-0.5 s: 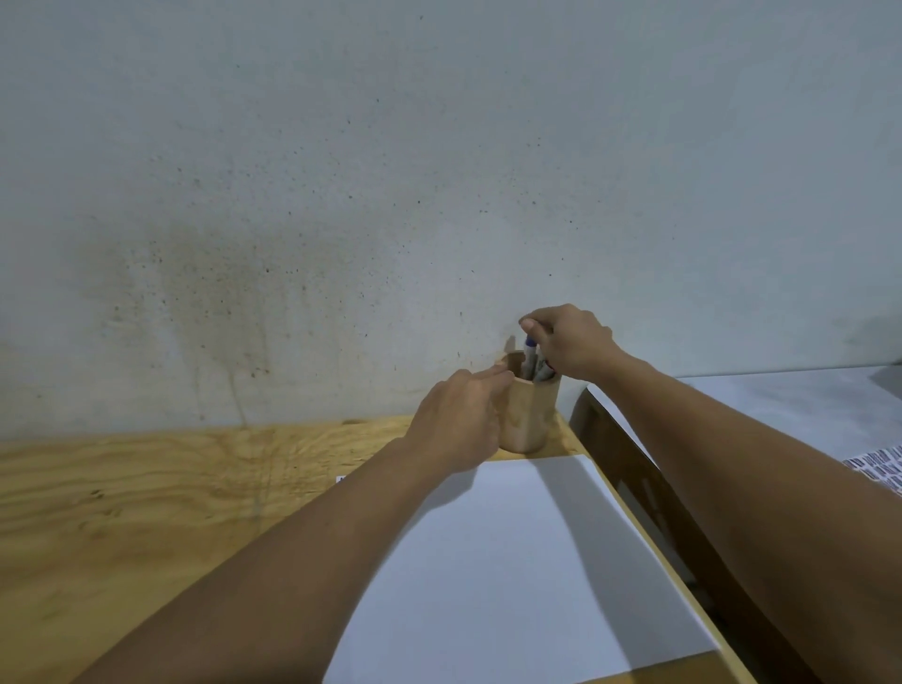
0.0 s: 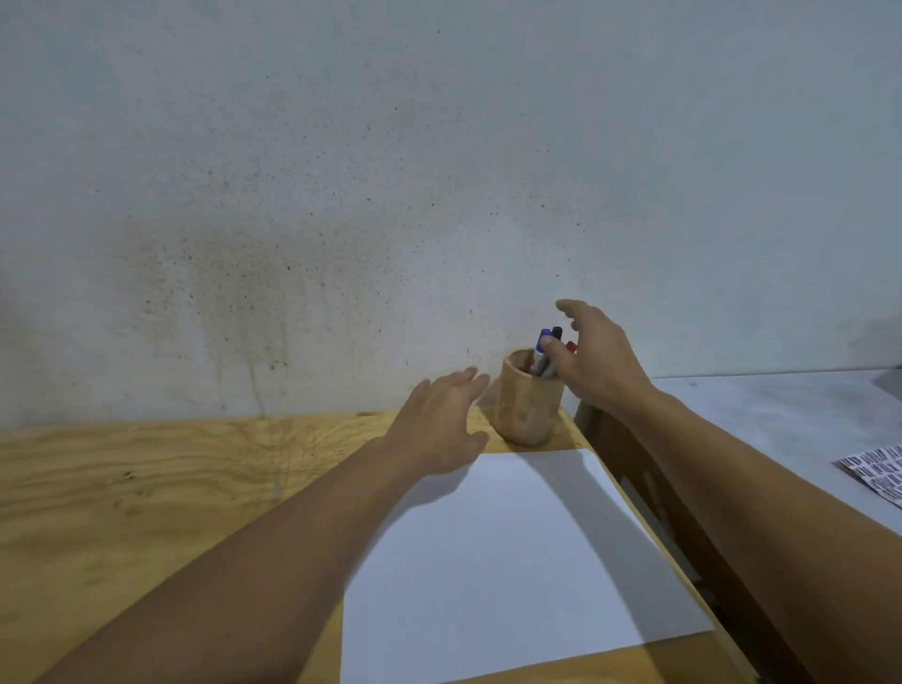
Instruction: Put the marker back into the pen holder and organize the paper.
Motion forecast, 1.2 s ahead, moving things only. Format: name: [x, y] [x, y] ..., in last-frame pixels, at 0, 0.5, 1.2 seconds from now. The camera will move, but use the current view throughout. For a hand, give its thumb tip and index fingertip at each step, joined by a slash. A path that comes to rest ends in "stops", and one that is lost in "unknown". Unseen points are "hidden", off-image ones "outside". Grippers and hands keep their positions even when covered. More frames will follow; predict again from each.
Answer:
left hand: [484, 433]/[484, 368] [395, 518]/[366, 469] [350, 595]/[320, 501]
right hand: [544, 338]/[558, 303] [481, 496]/[489, 448] [478, 537]/[487, 483]

